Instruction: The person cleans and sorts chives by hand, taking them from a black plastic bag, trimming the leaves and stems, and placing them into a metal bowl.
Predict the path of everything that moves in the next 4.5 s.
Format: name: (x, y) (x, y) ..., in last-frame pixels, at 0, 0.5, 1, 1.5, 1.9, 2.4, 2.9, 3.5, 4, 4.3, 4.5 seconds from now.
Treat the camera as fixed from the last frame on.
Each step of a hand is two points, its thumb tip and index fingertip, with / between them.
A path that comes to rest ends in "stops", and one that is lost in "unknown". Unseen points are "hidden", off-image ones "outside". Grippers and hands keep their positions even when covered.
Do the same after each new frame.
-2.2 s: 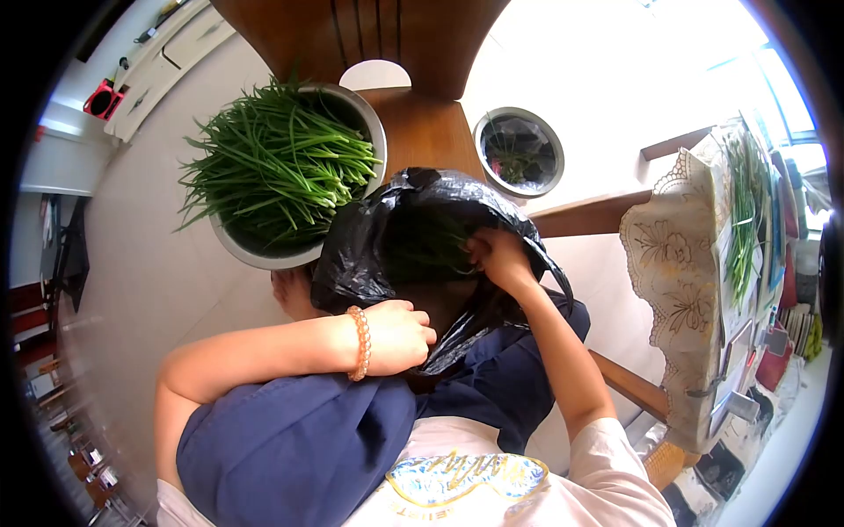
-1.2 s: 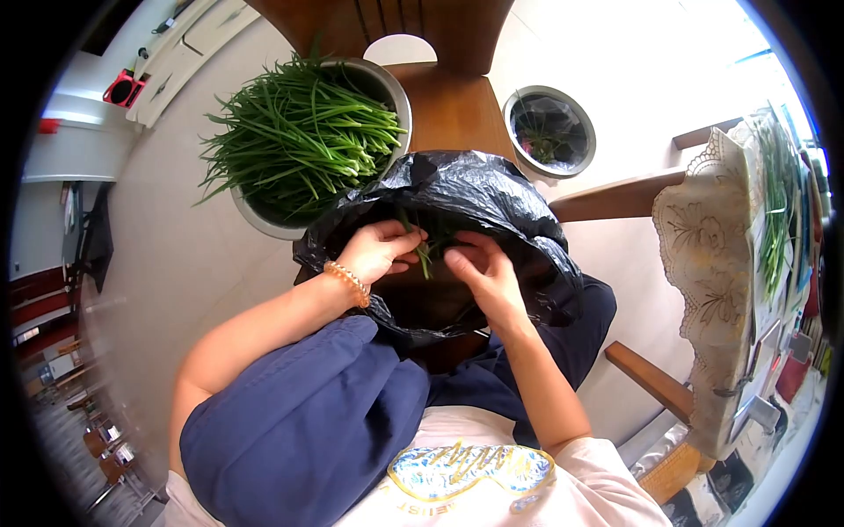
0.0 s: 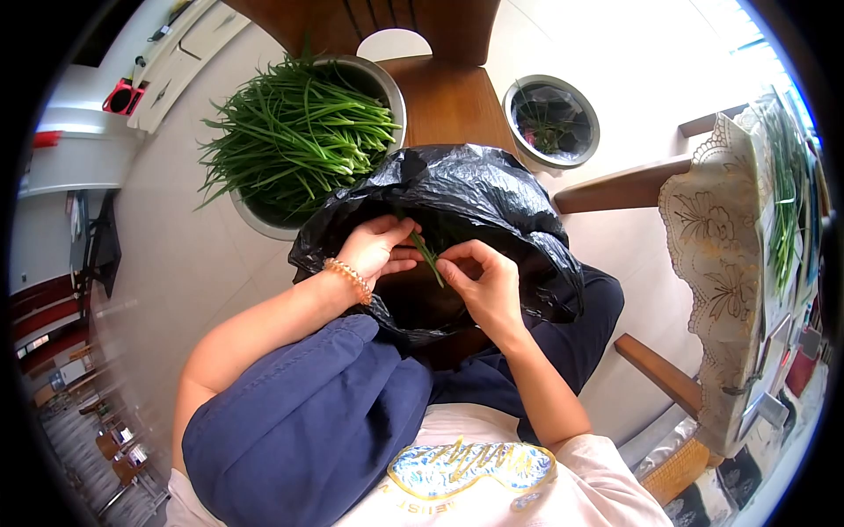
small bunch of chives: (423, 249) (421, 255) (428, 254) (430, 256) (436, 256) (458, 254) (410, 252) (365, 228) (291, 154) (292, 49) (212, 47)
left hand: (411, 219)/(416, 229) (407, 219)/(410, 228) (430, 245)/(423, 236) (428, 243)/(424, 229) (440, 267)/(440, 244) (447, 285)/(449, 303) (341, 287)/(340, 293) (221, 224)/(220, 206) (142, 168)/(127, 157) (161, 120)/(158, 112) (217, 107)/(228, 112)
right hand: (440, 269)/(443, 260) (480, 250)/(478, 249) (440, 270)/(441, 269) (467, 269)/(468, 268) (445, 283)/(438, 274) (451, 284)/(456, 267) (506, 254)/(501, 247) (508, 257)/(506, 247) (492, 262)/(489, 250) (480, 265)/(479, 255) (471, 269)/(468, 259)

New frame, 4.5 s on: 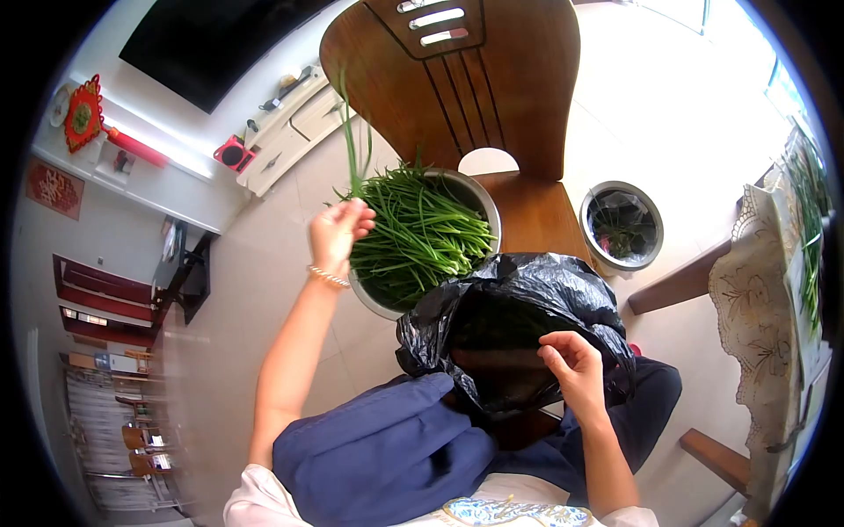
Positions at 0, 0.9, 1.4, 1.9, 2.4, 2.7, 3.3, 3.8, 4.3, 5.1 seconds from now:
black plastic bag: (512, 329) (533, 317) (519, 321) stops
small bunch of chives: hidden hidden hidden (534, 314) (522, 322) (520, 327) (503, 323) (504, 324) (498, 324) (498, 324)
left hand: (359, 201)/(365, 207) (464, 343)/(455, 314) (506, 384)/(509, 361) (537, 352)/(534, 361) (524, 340)/(529, 348) (517, 332)/(519, 342) (512, 332)/(510, 338) stops
right hand: (544, 350)/(543, 343) (596, 292)/(616, 267) (552, 332)/(557, 327) (548, 326)/(544, 334) (537, 334)/(524, 332) (525, 356)/(520, 344) (565, 329)/(573, 317) (521, 353)/(521, 356) (554, 325)/(556, 334) (545, 318)/(544, 328)

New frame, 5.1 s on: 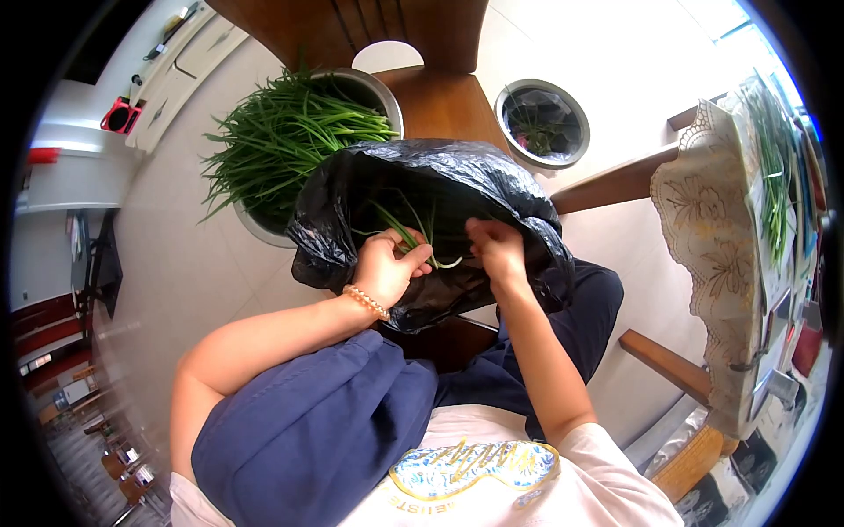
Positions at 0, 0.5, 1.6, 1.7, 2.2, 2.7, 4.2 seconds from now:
small bunch of chives: (410, 233) (412, 234) (440, 235) (428, 221) (422, 220) (416, 217) (490, 309)
left hand: (429, 246)/(425, 245) (428, 247)/(424, 246) (427, 240)/(425, 243) (434, 233)/(430, 238) (445, 237)/(441, 237) (440, 244)/(437, 235) (418, 332)/(434, 336)
right hand: (467, 221)/(466, 232) (451, 266)/(453, 261) (433, 249)/(430, 261) (436, 249)/(435, 245) (466, 246)/(463, 232) (474, 243)/(468, 226) (531, 217)/(514, 211)

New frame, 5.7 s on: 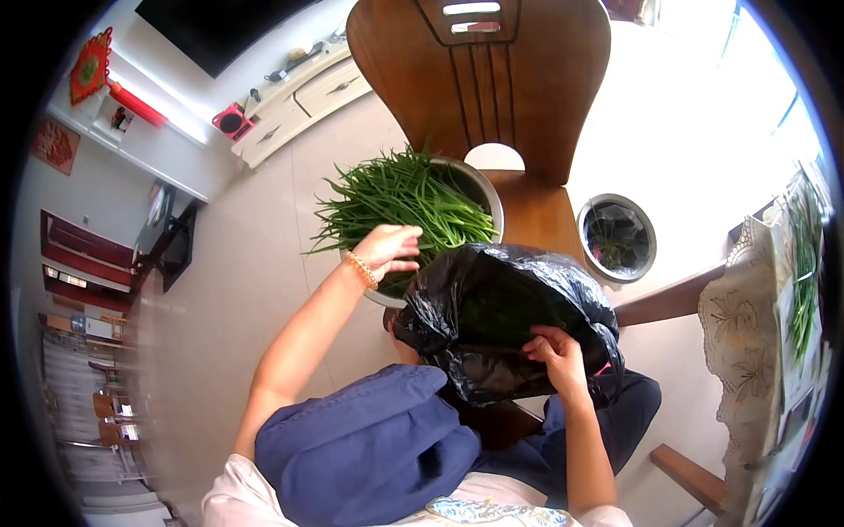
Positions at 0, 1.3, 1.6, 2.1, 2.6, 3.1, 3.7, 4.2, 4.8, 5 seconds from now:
black plastic bag: (508, 320) (523, 311) (517, 314) (514, 315) (521, 315) stops
small bunch of chives: hidden hidden hidden hidden (508, 314) (498, 308) (500, 311) (500, 308) (497, 306) (494, 303)
left hand: (419, 228)/(419, 235) (443, 314)/(438, 263) (489, 361)/(505, 324) (514, 348)/(514, 351) (516, 321)/(515, 329) (506, 312)/(508, 320) (506, 310)/(507, 320) (504, 305)/(506, 315) (505, 306)/(509, 313) (511, 318)/(515, 315)
right hand: (536, 341)/(531, 331) (569, 345)/(586, 311) (556, 326)/(566, 310) (549, 320)/(555, 319) (525, 346)/(523, 342) (553, 336)/(562, 324) (523, 339)/(525, 336) (515, 338)/(516, 330) (551, 323)/(540, 331) (532, 332)/(519, 338)

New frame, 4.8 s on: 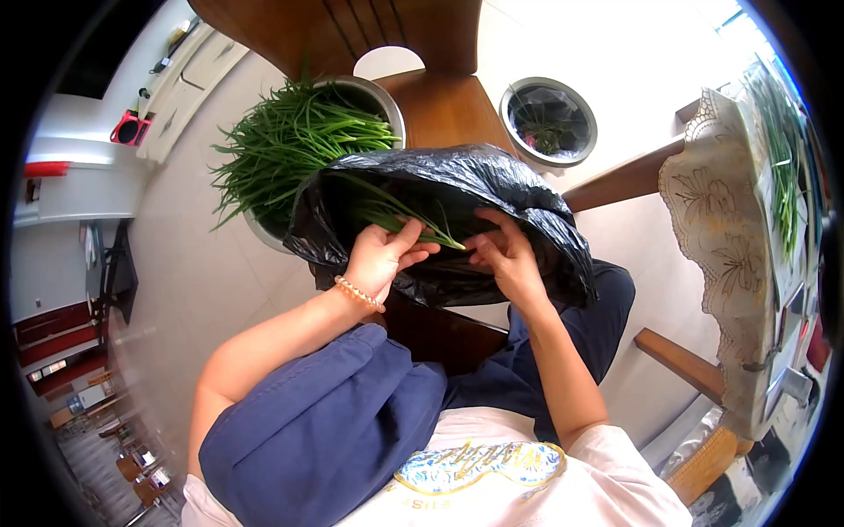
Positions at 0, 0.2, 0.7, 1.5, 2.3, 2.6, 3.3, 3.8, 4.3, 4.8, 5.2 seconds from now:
black plastic bag: (439, 224) (439, 224) (439, 224) (439, 224) (439, 224) (439, 224) (439, 224) (439, 224) (439, 224) (439, 224) (458, 214)
small bunch of chives: (410, 223) (405, 220) (416, 239) (455, 259) (460, 260) (460, 260) (456, 255) (463, 251) (243, 48) (245, 143) hidden
left hand: (417, 221)/(427, 227) (429, 233)/(436, 227) (436, 247)/(446, 256) (459, 287)/(469, 297) (456, 295)/(460, 303) (455, 298)/(457, 307) (452, 280)/(453, 296) (368, 310)/(383, 304) (255, 148)/(273, 152) (318, 168)/(313, 149) (382, 272)/(356, 222)
right hand: (481, 227)/(472, 239) (458, 244)/(447, 253) (456, 261)/(454, 262) (485, 232)/(479, 224) (472, 282)/(472, 270) (469, 286)/(469, 276) (455, 279)/(465, 273) (519, 234)/(516, 228) (497, 241)/(502, 223) (488, 255)/(485, 236) (541, 184)/(566, 147)

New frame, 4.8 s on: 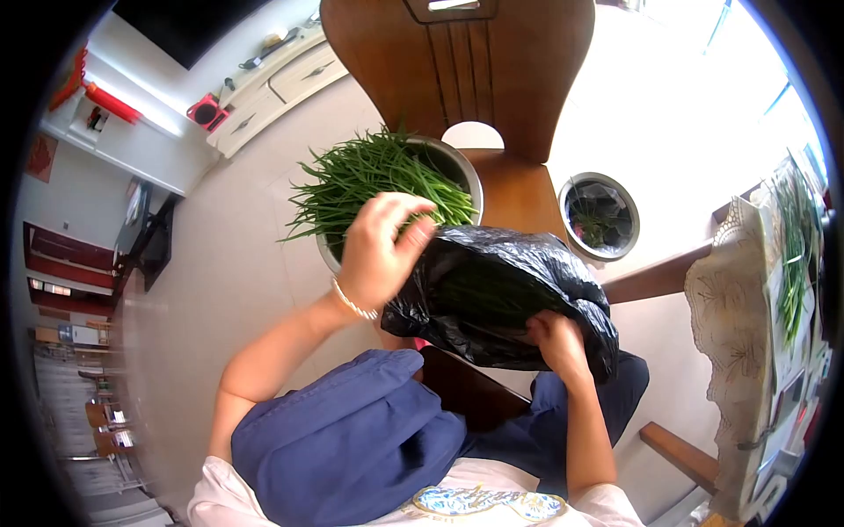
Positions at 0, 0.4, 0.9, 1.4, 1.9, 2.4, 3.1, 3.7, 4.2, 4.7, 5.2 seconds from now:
black plastic bag: (498, 298) (516, 288) (524, 270) (516, 270) (498, 284) stops
left hand: (434, 223)/(430, 206) (446, 323)/(431, 274) (459, 347)/(472, 308) (459, 198)/(451, 196) (412, 161)/(391, 170) (405, 158)/(392, 165) (408, 162)/(397, 163) (394, 131)/(383, 134) (396, 138)/(392, 139) (407, 141)/(405, 141) (411, 149)/(407, 148)
right hand: (533, 327)/(534, 311) (589, 274)/(614, 245) (551, 305)/(553, 293) (549, 297)/(553, 293) (502, 215)/(502, 197) (422, 139)/(419, 133) (419, 145)/(423, 141) (430, 127)/(435, 130) (413, 126)/(412, 120) (419, 139)/(417, 137) (423, 148)/(422, 145)

